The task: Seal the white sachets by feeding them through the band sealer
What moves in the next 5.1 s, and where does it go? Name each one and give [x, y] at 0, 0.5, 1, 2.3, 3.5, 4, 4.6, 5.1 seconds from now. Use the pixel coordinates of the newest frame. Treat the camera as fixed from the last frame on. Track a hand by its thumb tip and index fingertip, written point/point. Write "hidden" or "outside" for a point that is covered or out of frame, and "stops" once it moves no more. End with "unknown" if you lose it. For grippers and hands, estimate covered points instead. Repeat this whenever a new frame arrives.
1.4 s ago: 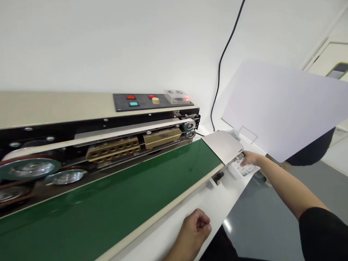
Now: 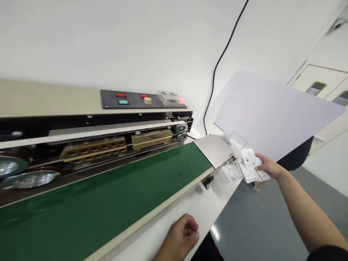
stack of white sachets: [252, 166] [192, 250] [192, 256] [200, 234] [198, 231] [197, 227] stops
white sachet: hidden hidden hidden hidden [204, 143] [198, 137] [189, 140] [177, 144]
left hand: [201, 232]/[196, 229] [199, 225]/[198, 218] [202, 246]/[202, 234] [199, 244]/[199, 234] [195, 258]/[200, 233] [195, 253]/[200, 223] [196, 253]/[199, 232] [195, 253]/[197, 235]
right hand: [254, 169]/[249, 156] [201, 249]/[201, 217] [198, 253]/[199, 224] [200, 232]/[206, 224] [211, 145]/[209, 151] [207, 141]/[205, 144] [195, 143]/[193, 146] [182, 152]/[181, 150]

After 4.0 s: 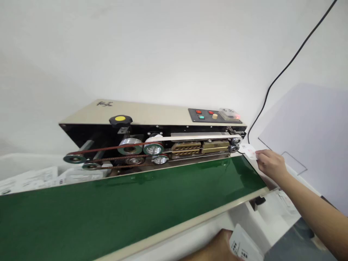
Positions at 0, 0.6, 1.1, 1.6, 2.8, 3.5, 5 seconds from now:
stack of white sachets: [245, 246] [245, 246] [244, 245] [245, 251] outside [243, 256] [243, 254]
white sachet: [248, 151] [238, 152] [229, 155] [49, 188] stops
white sachet: hidden hidden hidden hidden [282, 241] [250, 153] [219, 155]
left hand: outside/[249, 242] outside/[249, 251] outside/[245, 253] unknown
right hand: [260, 156]/[257, 159] [248, 156]/[246, 159] [238, 162]/[237, 160] [248, 234]/[247, 227] [281, 231]/[280, 235] [253, 157]/[254, 154] unknown

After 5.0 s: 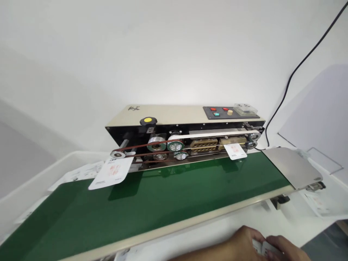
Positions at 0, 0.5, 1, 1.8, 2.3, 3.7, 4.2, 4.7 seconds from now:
stack of white sachets: [265, 249] [265, 259] outside outside [265, 256] [262, 253] [263, 252] [270, 260]
white sachet: hidden hidden outside [327, 170] [273, 148] [107, 170] stops

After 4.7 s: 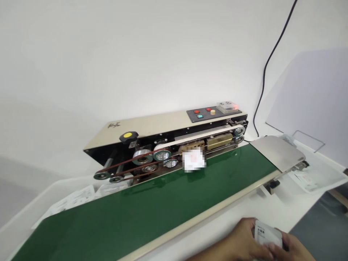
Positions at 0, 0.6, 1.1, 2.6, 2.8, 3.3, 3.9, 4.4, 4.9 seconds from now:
stack of white sachets: [266, 241] [266, 252] [262, 237] [265, 232] [258, 232] [260, 234] [265, 240] [266, 253] [266, 252]
white sachet: [269, 236] [328, 183] [267, 138] [226, 145] stops
white sachet: hidden hidden hidden hidden hidden hidden hidden [277, 238] [281, 217]
left hand: outside/[269, 234] [266, 253]/[260, 228] [264, 254]/[260, 227] [267, 254]/[260, 226] [266, 248]/[262, 227] [268, 254]/[261, 228] outside/[262, 229] [271, 258]/[262, 226] [273, 249]/[262, 226]
right hand: [263, 239]/[258, 239] [319, 179]/[316, 179] [268, 137]/[268, 138] [266, 210]/[266, 207] [263, 230]/[260, 225] unknown

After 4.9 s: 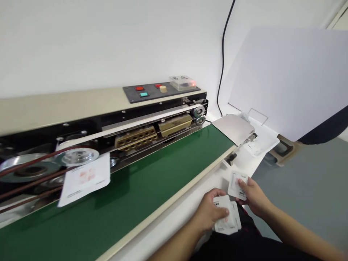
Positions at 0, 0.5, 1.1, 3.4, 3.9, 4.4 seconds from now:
stack of white sachets: [227, 216] [226, 215] [227, 211] hidden hidden [225, 201]
white sachet: [238, 185] [268, 164] [245, 170] [199, 125] [184, 131] [184, 131]
left hand: [232, 212]/[224, 196] [230, 211]/[224, 195] [227, 217]/[223, 195] unknown
right hand: [236, 178]/[237, 181] [265, 163]/[261, 162] [246, 169]/[247, 151] [211, 126]/[210, 128] [224, 187]/[223, 186] unknown

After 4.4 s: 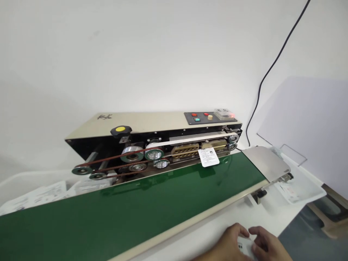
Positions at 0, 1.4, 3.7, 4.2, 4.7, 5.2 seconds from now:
stack of white sachets: [247, 248] outside hidden hidden hidden hidden
white sachet: hidden [256, 248] [224, 152] stops
white sachet: hidden hidden hidden [246, 250] [300, 206] [272, 158]

